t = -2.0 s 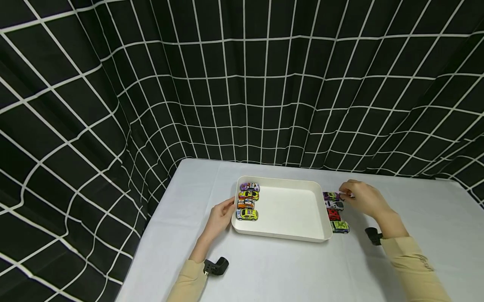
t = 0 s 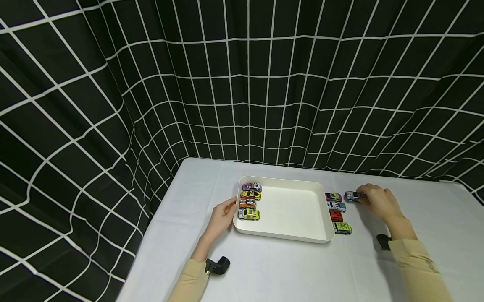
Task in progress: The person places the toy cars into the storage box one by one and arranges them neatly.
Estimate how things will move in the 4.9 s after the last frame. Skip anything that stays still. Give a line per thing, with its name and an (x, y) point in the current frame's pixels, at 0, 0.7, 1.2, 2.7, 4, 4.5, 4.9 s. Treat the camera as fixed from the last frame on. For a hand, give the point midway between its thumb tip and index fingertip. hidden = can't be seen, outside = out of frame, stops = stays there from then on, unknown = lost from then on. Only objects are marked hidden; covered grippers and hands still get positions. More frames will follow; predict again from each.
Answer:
silver toy car: (354, 197) (331, 186) (306, 193) (250, 221) stops
right hand: (364, 196) (341, 188) (314, 194) (258, 222) (254, 226) (255, 219) (272, 210)

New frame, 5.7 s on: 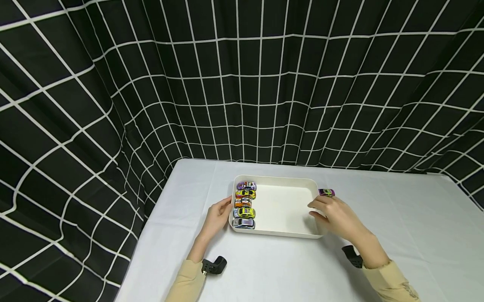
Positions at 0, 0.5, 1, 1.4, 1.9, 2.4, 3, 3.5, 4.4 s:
lime green toy car: (335, 222) (335, 222) (336, 222) (336, 221) (336, 220) (335, 209) (307, 194) (289, 188) (272, 187)
right hand: (316, 212) (332, 215) (339, 222) (339, 222) (342, 221) (343, 210) (315, 195) (297, 190) (279, 188)

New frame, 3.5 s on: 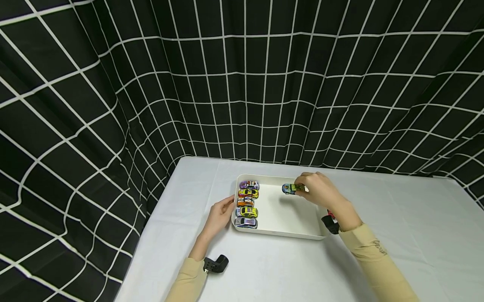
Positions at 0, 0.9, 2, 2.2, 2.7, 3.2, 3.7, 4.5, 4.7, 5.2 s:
lime green toy car: (293, 189) (275, 187) stops
red toy car: (332, 214) (332, 214) (332, 214) (332, 214) (332, 214) (332, 214) (332, 214) (333, 212) (335, 211) (340, 201)
right hand: (301, 191) (282, 188) (279, 187) (279, 187) (291, 185) (319, 192) (335, 204) (334, 212) (337, 211) (344, 200)

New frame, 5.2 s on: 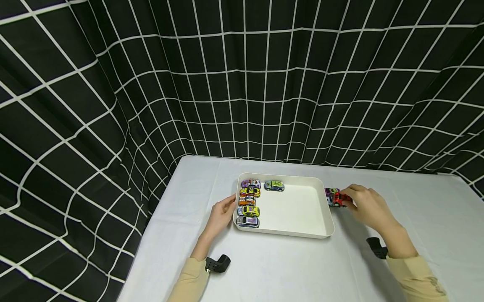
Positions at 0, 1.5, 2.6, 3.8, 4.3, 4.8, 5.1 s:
red toy car: (343, 200) (283, 192) (272, 195) stops
right hand: (347, 199) (286, 191) (276, 194) (296, 185) (324, 190) (338, 196) (339, 199)

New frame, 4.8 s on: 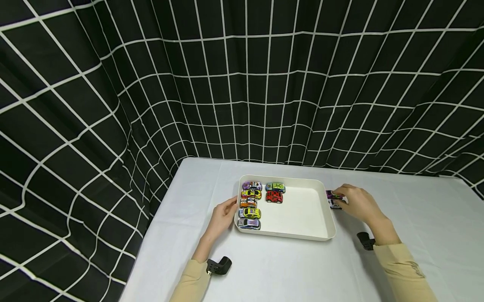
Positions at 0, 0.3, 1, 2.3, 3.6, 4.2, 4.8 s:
pale blue and white toy car: (336, 204) (337, 203) (338, 203) (312, 191) (277, 205) stops
right hand: (340, 198) (341, 201) (342, 203) (318, 191) (284, 206) stops

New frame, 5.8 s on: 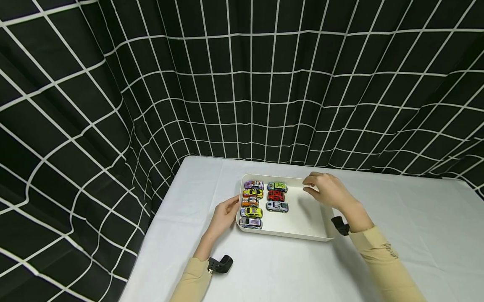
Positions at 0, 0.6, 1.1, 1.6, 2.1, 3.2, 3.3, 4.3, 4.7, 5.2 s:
purple and green toy car: (336, 196) (336, 196) (335, 196) (336, 195) (336, 195) (323, 192) (320, 192) (283, 211) (277, 216) (275, 216)
right hand: (309, 188) (337, 189) (339, 192) (340, 194) (341, 194) (330, 192) (327, 193) (290, 214) (285, 217) (284, 217)

